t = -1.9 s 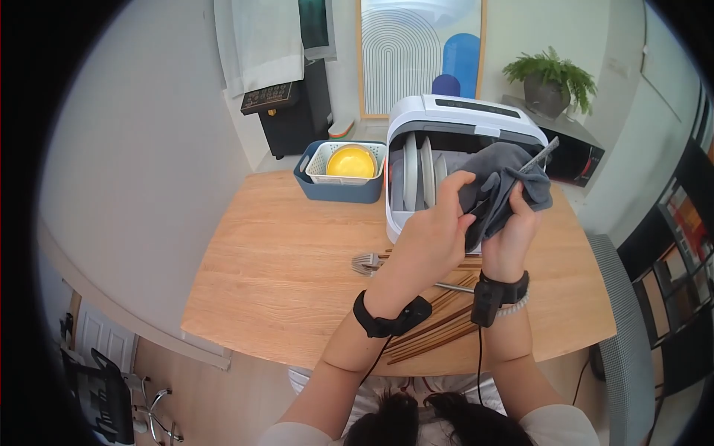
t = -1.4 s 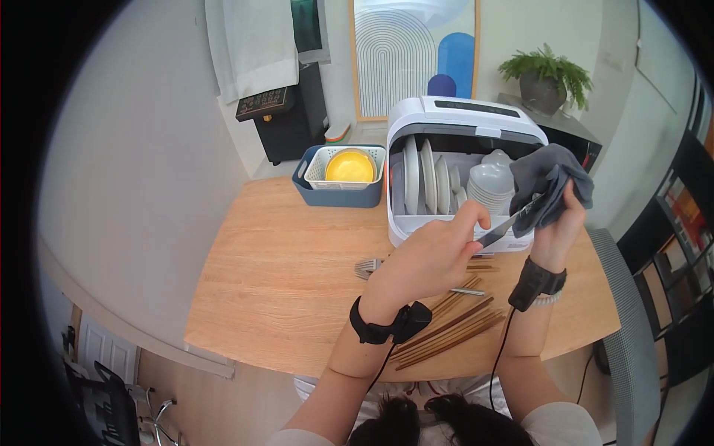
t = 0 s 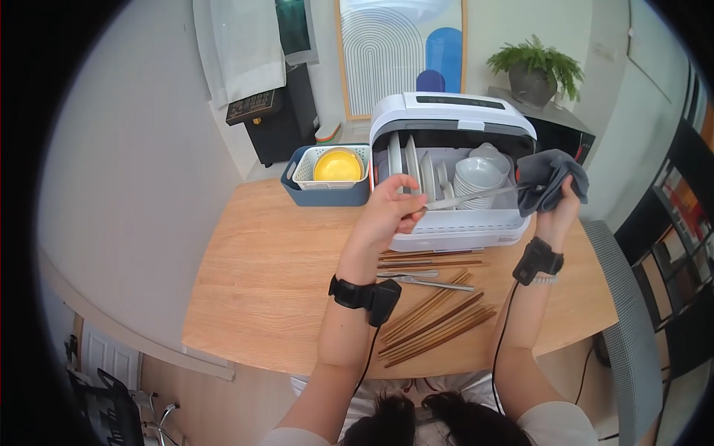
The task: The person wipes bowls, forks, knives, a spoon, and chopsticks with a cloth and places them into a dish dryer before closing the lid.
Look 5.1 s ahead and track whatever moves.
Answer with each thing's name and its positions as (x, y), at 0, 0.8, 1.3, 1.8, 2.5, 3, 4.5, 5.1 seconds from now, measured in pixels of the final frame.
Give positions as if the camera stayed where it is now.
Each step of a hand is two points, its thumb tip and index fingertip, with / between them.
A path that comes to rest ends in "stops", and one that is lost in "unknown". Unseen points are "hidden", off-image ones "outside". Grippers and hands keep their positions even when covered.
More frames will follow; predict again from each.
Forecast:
gray cloth: (549, 178) (570, 187) (578, 194) (594, 208) (595, 210) (576, 180) (448, 190) (482, 179)
steel table knife: (469, 197) (467, 224) (471, 234) stops
steel table knife: (430, 283) (430, 283) (430, 283) (430, 283) (434, 275) (496, 171) (333, 180) (386, 185)
left hand: (425, 197)/(421, 189) (420, 217)/(425, 215) (421, 218)/(421, 215) (405, 266)/(408, 260) (418, 280)/(419, 274) (468, 208)/(466, 188) (311, 172)/(309, 155) (370, 171)/(373, 164)
right hand: (572, 174)/(568, 166) (593, 189)/(589, 178) (603, 197)/(598, 184) (612, 218)/(610, 203) (613, 220)/(612, 207) (599, 183)/(602, 171) (452, 201)/(457, 173) (477, 191)/(496, 151)

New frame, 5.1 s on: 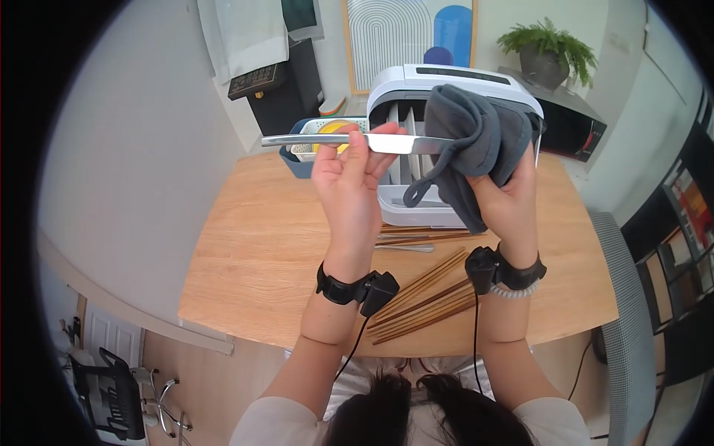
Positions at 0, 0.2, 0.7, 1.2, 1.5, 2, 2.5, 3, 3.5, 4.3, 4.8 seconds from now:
gray cloth: (474, 143) (460, 160) (440, 167) (481, 145) (476, 144) (453, 144) (458, 136) (514, 139) (558, 151) (583, 167) (581, 166)
steel table knife: (359, 142) (349, 143) (389, 95) (529, 118) (520, 114) (488, 103) (496, 120) (472, 165) (461, 174) (453, 199) (451, 201)
left hand: (353, 133)/(358, 127) (377, 142)/(380, 133) (414, 154)/(410, 141) (426, 179)/(430, 174) (435, 179)/(439, 168) (430, 183)/(429, 172) (419, 176)/(420, 159) (436, 185)/(428, 185) (411, 176)/(406, 186) (418, 192)/(408, 194) (422, 235)/(419, 233)
right hand: (468, 156)/(490, 113) (460, 170)/(467, 128) (435, 164)/(445, 133) (505, 134)/(507, 117) (492, 138)/(499, 119) (453, 149)/(467, 124) (451, 150)/(467, 126) (538, 134)/(543, 119) (576, 149)/(582, 141) (603, 173)/(607, 163) (602, 170)/(606, 163)

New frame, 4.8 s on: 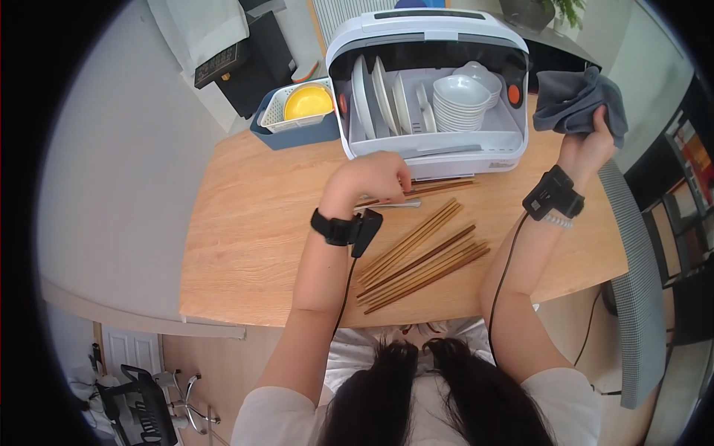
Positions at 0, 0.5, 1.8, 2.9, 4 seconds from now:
gray cloth: (577, 101) (576, 101) (391, 124) (431, 117) (474, 99)
steel fork: (382, 204) (368, 209) (301, 112) (304, 107) (374, 122)
left hand: (401, 190)/(399, 188) (417, 200)/(415, 199) (330, 116)/(318, 108) (280, 100)/(275, 93) (334, 132)/(334, 129)
right hand: (602, 106)/(606, 98) (602, 104)/(604, 95) (396, 136)/(381, 103) (433, 123)/(422, 74) (470, 104)/(472, 59)

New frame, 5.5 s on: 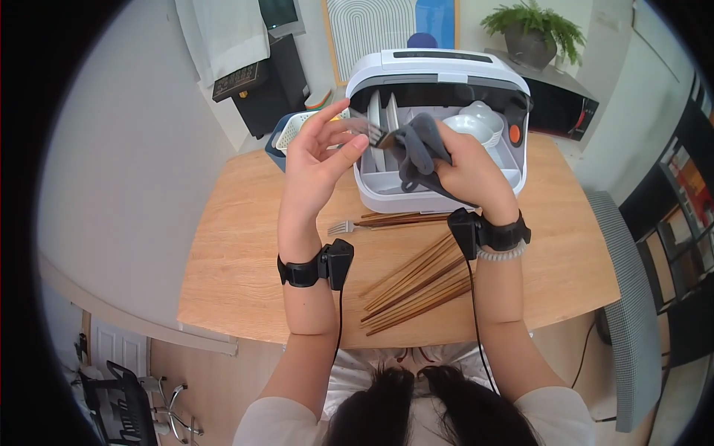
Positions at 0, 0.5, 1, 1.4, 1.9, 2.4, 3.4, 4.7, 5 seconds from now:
gray cloth: (422, 151) (464, 147) (505, 132) (511, 130) (503, 128) (466, 105) (397, 150) (467, 133) (431, 144)
steel fork: (387, 140) (411, 164) (426, 185) (414, 190) (414, 190) hidden hidden hidden hidden
steel fork: (366, 225) (366, 225) (366, 225) (366, 225) (367, 213) (454, 115) (341, 141) (421, 188) hidden
left hand: (364, 132)/(356, 108) (379, 144)/(380, 142) (393, 169)/(394, 164) (348, 209)/(344, 200) (332, 234)/(326, 229) (427, 163)/(419, 154) (297, 121)/(306, 124) (387, 169)/(382, 167) (406, 186)/(404, 179)
right hand: (430, 158)/(420, 133) (468, 147)/(466, 122) (506, 133)/(511, 110) (510, 131)/(516, 109) (503, 128)/(511, 101) (470, 102)/(482, 88) (405, 158)/(397, 130) (474, 128)/(480, 105) (435, 141)/(436, 111)

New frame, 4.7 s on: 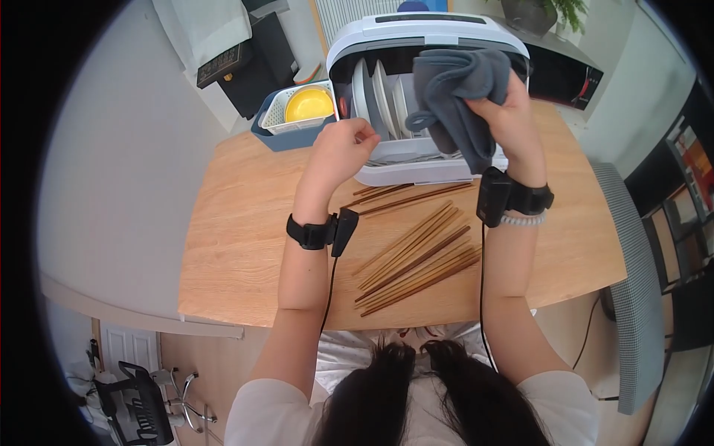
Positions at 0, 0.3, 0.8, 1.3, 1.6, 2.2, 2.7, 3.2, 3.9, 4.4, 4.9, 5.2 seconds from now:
gray cloth: (457, 95) (416, 109) (431, 105) (443, 103) (489, 99) (539, 107) (551, 112) (559, 124) (601, 119) (435, 180) (403, 221) (417, 250)
bunch of wooden chopsticks: (416, 252) (416, 252) (416, 252) (416, 252) (418, 253) (428, 253) (444, 262) (447, 245) (388, 140) (385, 169) (316, 174) (354, 155)
left hand: (372, 139)/(367, 138) (393, 157)/(391, 150) (402, 206)/(397, 198) (394, 219)/(390, 209) (388, 234)/(366, 192) (429, 273)/(401, 204) (434, 316)/(425, 229) (428, 273)/(443, 214) (404, 186)/(402, 175) (410, 199)/(408, 187) (377, 185)/(376, 186) (412, 189)/(405, 186)
right hand: (465, 89)/(471, 64) (420, 105)/(420, 72) (432, 101)/(433, 75) (449, 101)/(448, 71) (496, 88)/(502, 53) (549, 98)/(554, 79) (562, 103)/(567, 86) (570, 109)/(572, 84) (613, 115)/(628, 101) (435, 177)/(440, 153) (394, 227)/(397, 188) (413, 236)/(402, 210)

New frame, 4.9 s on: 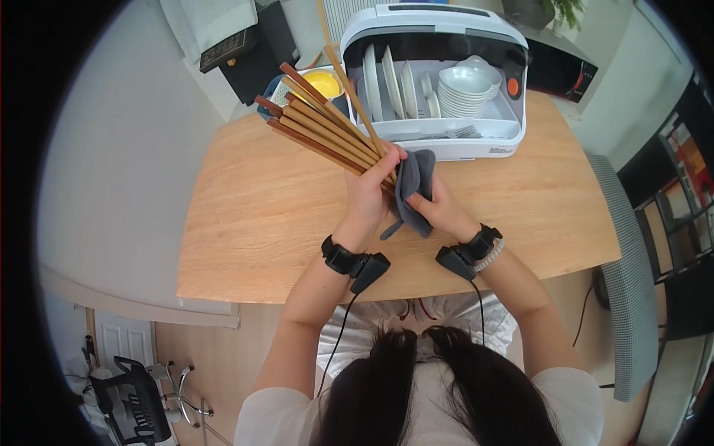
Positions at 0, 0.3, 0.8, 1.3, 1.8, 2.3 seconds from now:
gray cloth: (414, 190) (427, 217) (459, 171) (525, 182) stops
bunch of wooden chopsticks: (340, 136) (378, 116) (504, 95) (462, 128) (470, 130) (469, 132)
left hand: (394, 150)/(393, 152) (429, 151)/(422, 150) (476, 110)/(476, 95) (453, 136)/(440, 123) (460, 136)/(454, 128) (452, 132)/(449, 126)
right hand: (406, 195)/(408, 160) (424, 203)/(412, 180) (467, 176)/(471, 154) (533, 180)/(548, 172) stops

